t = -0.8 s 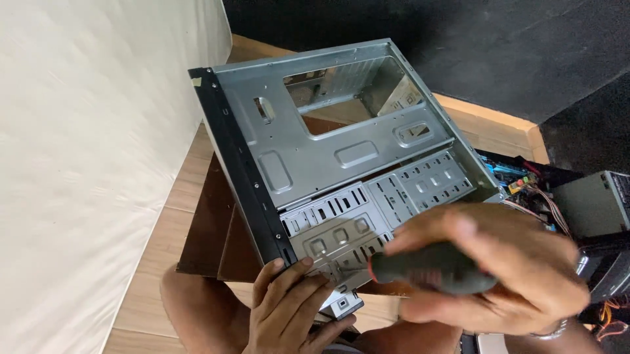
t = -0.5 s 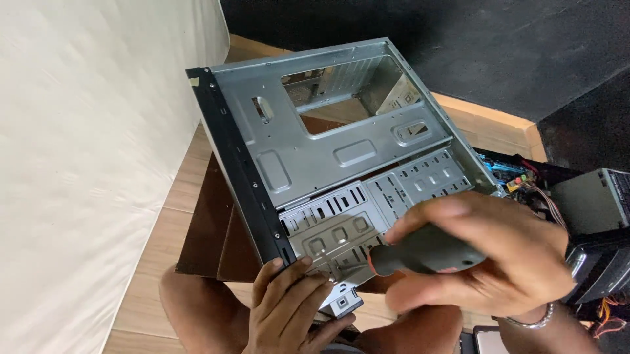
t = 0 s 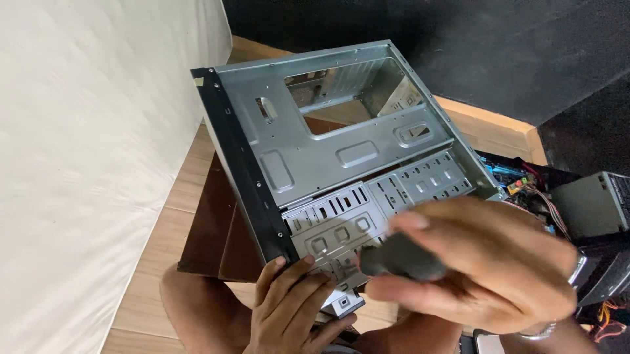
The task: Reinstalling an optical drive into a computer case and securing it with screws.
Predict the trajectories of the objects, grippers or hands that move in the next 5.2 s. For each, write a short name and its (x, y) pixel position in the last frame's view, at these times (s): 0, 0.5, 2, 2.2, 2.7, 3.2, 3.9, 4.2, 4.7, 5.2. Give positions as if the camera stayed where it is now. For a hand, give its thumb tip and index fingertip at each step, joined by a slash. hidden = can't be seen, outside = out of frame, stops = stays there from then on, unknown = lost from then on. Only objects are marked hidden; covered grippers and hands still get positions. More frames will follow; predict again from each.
black and red screwdriver: (394, 259) (399, 285) (372, 233) (375, 230) (386, 214) (382, 220) (401, 228) (390, 223) (392, 223) (371, 230)
left hand: (354, 319)/(333, 286) (354, 318)/(333, 287) (348, 268)/(355, 251) (358, 270)/(359, 235) (356, 256)/(360, 236) (359, 257)/(349, 240) (373, 275)/(376, 231) (368, 269)/(367, 257) (354, 255)/(367, 240) (342, 261)/(347, 254)
right hand: (376, 288)/(410, 221) (401, 324)/(412, 262) (380, 272)/(394, 206) (347, 268)/(387, 198) (385, 246)/(391, 185) (376, 245)/(391, 177) (382, 245)/(402, 177) (378, 251)/(398, 180) (365, 232)/(396, 180) (339, 247)/(382, 178)

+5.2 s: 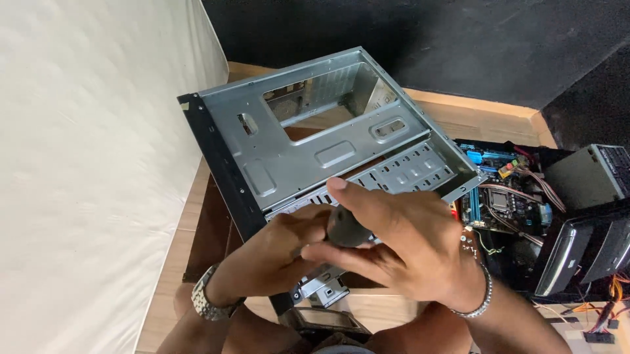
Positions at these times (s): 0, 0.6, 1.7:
black and red screwdriver: (345, 227) (341, 239) (478, 307)
left hand: (327, 259)/(329, 252) (325, 273)/(343, 239) (345, 306)/(321, 259)
right hand: (314, 247)/(339, 178) (330, 275)/(324, 220) (496, 332)/(493, 302)

